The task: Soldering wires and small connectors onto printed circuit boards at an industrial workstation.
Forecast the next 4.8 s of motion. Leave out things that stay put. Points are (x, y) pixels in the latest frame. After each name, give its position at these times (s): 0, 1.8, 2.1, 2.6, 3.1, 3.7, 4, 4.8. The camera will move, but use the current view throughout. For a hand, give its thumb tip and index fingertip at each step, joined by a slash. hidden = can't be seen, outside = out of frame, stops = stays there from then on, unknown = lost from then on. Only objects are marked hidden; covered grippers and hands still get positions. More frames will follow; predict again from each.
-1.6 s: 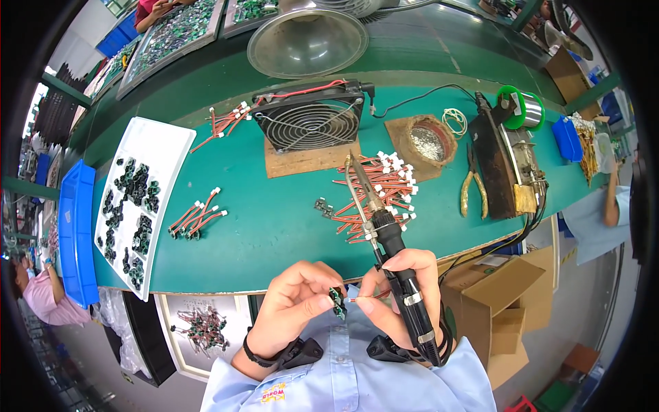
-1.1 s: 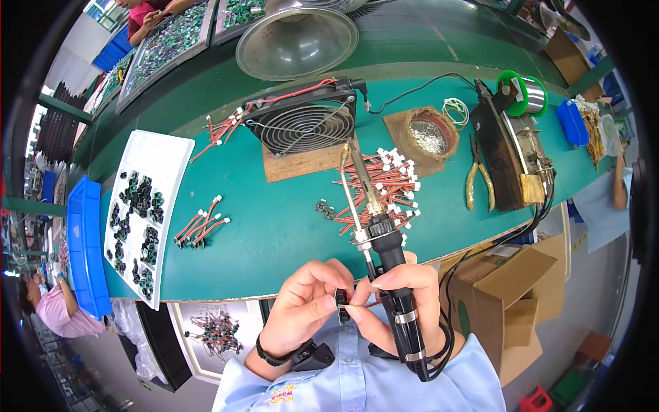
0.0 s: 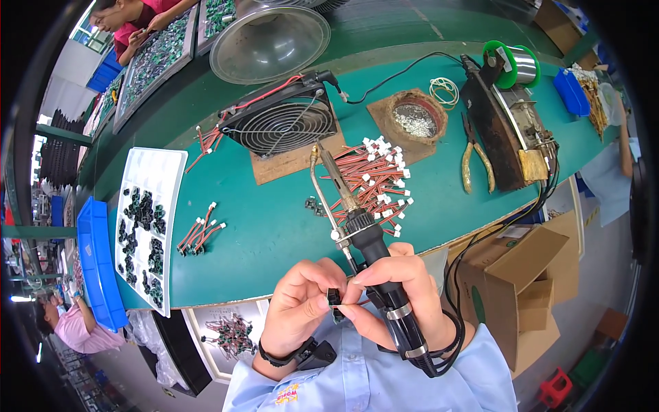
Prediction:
black soldering iron with solder feed tube: (371, 243) (392, 231) (416, 222) (418, 212) (401, 294) (395, 296) stops
small green circuit board: (335, 303) (344, 293) (341, 299) (337, 290) (319, 251) stops
red and black wire with white connector: (364, 302) (375, 284) (368, 287) (368, 280) (335, 229) stops
left hand: (323, 303)/(329, 286) (340, 299)/(336, 286) (328, 292)/(332, 282) (321, 281)/(330, 275) (310, 251)/(308, 248) (314, 251)/(311, 249) stops
right hand: (345, 305)/(363, 277) (357, 298)/(375, 260) (375, 284)/(401, 253) (379, 281)/(411, 242) (391, 326)/(402, 294) (392, 329)/(399, 294) (394, 328)/(399, 295) (392, 328)/(398, 302)

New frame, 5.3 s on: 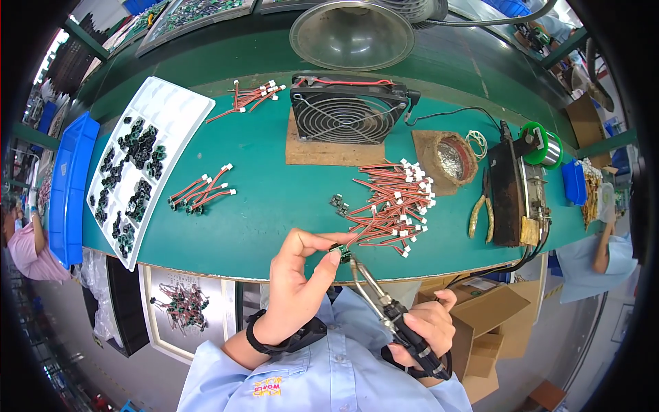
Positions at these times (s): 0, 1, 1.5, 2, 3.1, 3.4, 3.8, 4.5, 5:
black soldering iron with solder feed tube: (397, 315) (397, 234) (424, 233) (416, 240) (401, 263) (402, 264) (401, 262) stops
small green circuit board: (342, 252) (282, 260) (308, 261) (346, 281) (347, 291) stops
red and black wire with white connector: (362, 234) (305, 238) (333, 244) (374, 269) (366, 289) stops
red and black wire with white connector: hidden hidden (383, 252) (368, 286) (375, 313) (377, 313) (377, 312) (381, 310) (380, 306)
left hand: (336, 253)/(332, 248) (271, 256)/(271, 254) (299, 258)/(300, 248) (338, 284)/(342, 264) (334, 286)/(350, 273) (336, 285)/(348, 271) (335, 288)/(347, 273) (335, 290)/(344, 269) (336, 289)/(343, 270)
right hand: (386, 342)/(406, 316) (385, 259)/(386, 251) (381, 256)/(401, 250) (367, 291)/(406, 264) (352, 315)/(392, 291) (354, 315)/(393, 293) stops

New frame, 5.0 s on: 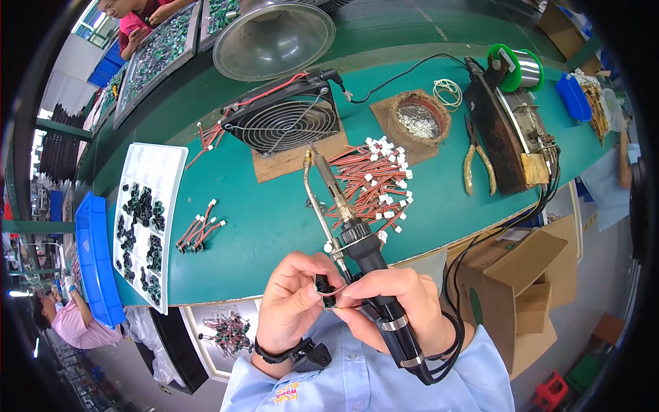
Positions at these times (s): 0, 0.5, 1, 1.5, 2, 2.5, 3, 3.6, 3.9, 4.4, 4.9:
black soldering iron with solder feed tube: (364, 248) (364, 245) (371, 239) (437, 229) (393, 297) (395, 297) (392, 297) (394, 300) (396, 301) (469, 279) (467, 256)
small green circuit board: (325, 290) (328, 291) (323, 286) (295, 251) (300, 243) (304, 245) (303, 246) (301, 247) (303, 247) (288, 271) (234, 258)
red and black wire with white connector: (342, 287) (342, 290) (343, 281) (310, 229) (307, 221) (310, 223) (309, 223) (307, 223) (306, 222) (311, 244) (249, 235)
red and black wire with white connector: (354, 302) (354, 298) (354, 294) (339, 239) (338, 229) (339, 231) (338, 232) (337, 232) (339, 232) (343, 265) (348, 277)
left hand: (312, 292)/(317, 272) (315, 293)/(317, 272) (319, 291)/(317, 270) (295, 250)/(302, 243) (303, 246)/(304, 235) (312, 250)/(304, 252) (310, 248)/(303, 253) (310, 250)/(303, 253) (311, 252)/(301, 253) (287, 269)/(292, 265) (335, 313)/(334, 300)
right hand: (338, 311)/(357, 284) (342, 310)/(357, 283) (344, 303)/(360, 277) (394, 297)/(429, 247) (387, 329)/(395, 297) (390, 328)/(398, 300) (388, 335)/(397, 298) (389, 336)/(399, 302) (391, 334)/(399, 305) (446, 334)/(478, 285) (442, 313)/(475, 263)

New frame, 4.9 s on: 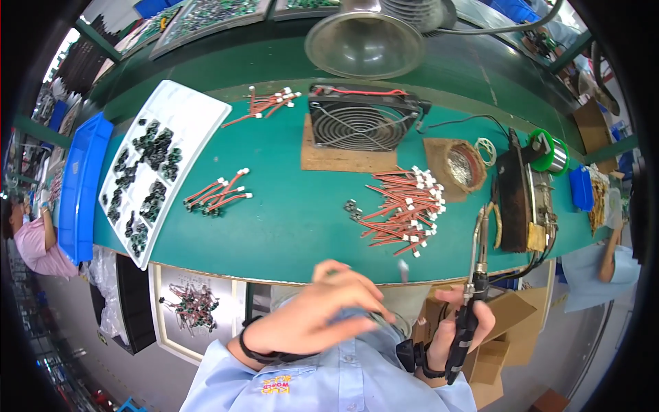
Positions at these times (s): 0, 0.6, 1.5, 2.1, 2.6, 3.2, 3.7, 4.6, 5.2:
black soldering iron with solder feed tube: (477, 291) (440, 265) (402, 217) (407, 217) (431, 237) (423, 245) (415, 247) (420, 255) (420, 255)
small green circuit board: (265, 235) (217, 214) (215, 215) (215, 215) (215, 215) (215, 215) hidden hidden hidden
small green circuit board: (353, 210) (353, 210) (355, 213) (358, 240) (362, 274) (365, 294) (366, 305) (368, 312) (370, 312)
red and black wire with white connector: (286, 217) (233, 196) hidden hidden hidden hidden hidden hidden hidden
red and black wire with white connector: (399, 283) (242, 201) (236, 201) (236, 201) (236, 201) (236, 201) hidden hidden hidden
red and black wire with white connector: hidden hidden hidden (373, 230) (384, 285) (396, 297) (396, 310) (401, 318) (403, 318)
left hand: (369, 314)/(372, 301) (220, 220)/(216, 214) (348, 225)/(353, 207) (336, 227)/(340, 213) (356, 273)/(363, 264) (349, 284)/(365, 281) (353, 293)/(369, 293) (355, 301)/(368, 294) (357, 304)/(367, 298)
right hand: (445, 335)/(480, 299) (407, 292)/(431, 274) (386, 240)/(389, 221) (386, 233)/(391, 223) (387, 283)/(421, 258) (378, 299)/(416, 266) (370, 309)/(409, 275) (373, 319)/(415, 286) (378, 318)/(419, 285)

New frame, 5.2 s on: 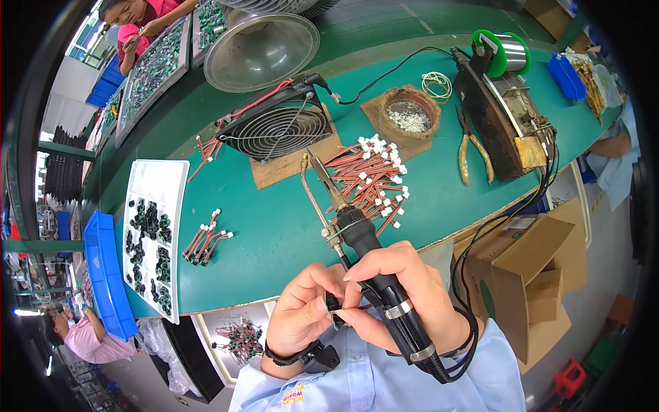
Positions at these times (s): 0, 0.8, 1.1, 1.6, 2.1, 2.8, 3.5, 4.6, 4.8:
black soldering iron with solder feed tube: (360, 235) (357, 237) (374, 226) (433, 240) (461, 214) (394, 298) (394, 296) (439, 291) (480, 254)
small green circuit board: (334, 308) (335, 310) (340, 298) (325, 259) (314, 255) (313, 253) (314, 252) (311, 262) (309, 276)
red and black wire with white connector: (362, 307) (366, 306) (369, 289) (352, 236) (337, 228) (333, 227) (334, 227) (338, 235) (347, 253)
left hand: (316, 303)/(336, 292) (321, 306)/(336, 298) (329, 297)/(333, 291) (313, 257)/(313, 255) (303, 255)/(303, 253) (305, 253)/(303, 253) (308, 254)/(306, 253) (299, 258)/(299, 259) (292, 269)/(298, 268)
right hand: (345, 311)/(356, 271) (350, 313)/(350, 269) (361, 293)/(366, 260) (408, 307)/(437, 253) (431, 225)/(458, 188) (390, 329)/(392, 308) (390, 326)/(393, 305) (422, 322)/(445, 291) (457, 274)/(484, 254)

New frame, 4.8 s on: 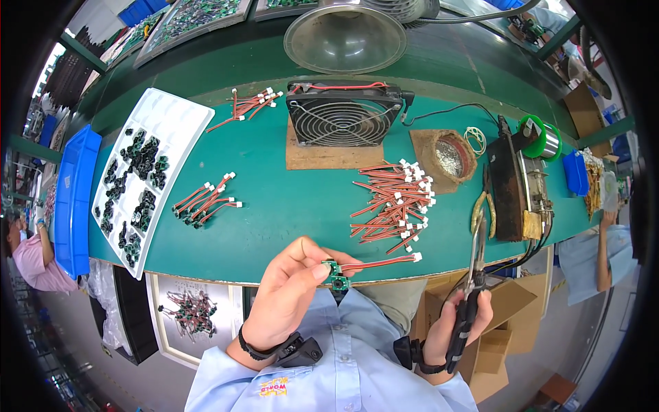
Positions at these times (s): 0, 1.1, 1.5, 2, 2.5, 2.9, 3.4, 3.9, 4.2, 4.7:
black soldering iron with solder feed tube: (473, 294) (414, 208) (441, 230) (438, 238) (411, 247) (406, 253) (405, 257) (405, 254) stops
small green circuit board: (336, 275) (271, 246) (293, 252) (350, 263) (352, 285) stops
red and black wire with white connector: (381, 263) (299, 222) (323, 233) (385, 256) (375, 279) (369, 286) stops
red and black wire with white connector: hidden hidden hidden (391, 278) (385, 305) (385, 316) (385, 316) (384, 315) stops
left hand: (321, 264)/(323, 263) (257, 246)/(263, 235) (293, 257)/(292, 237) (347, 266)/(343, 234) (337, 278)/(354, 261) (340, 281)/(359, 268) (338, 284)/(357, 270) (339, 282)/(355, 269) (339, 282)/(354, 267) (342, 280)/(357, 264)
right hand: (448, 306)/(477, 294) (405, 230)/(409, 218) (401, 246)/(431, 246) (388, 281)/(431, 263) (368, 308)/(406, 278) (359, 317)/(401, 293) (362, 318)/(403, 295) (364, 316)/(403, 289) stops

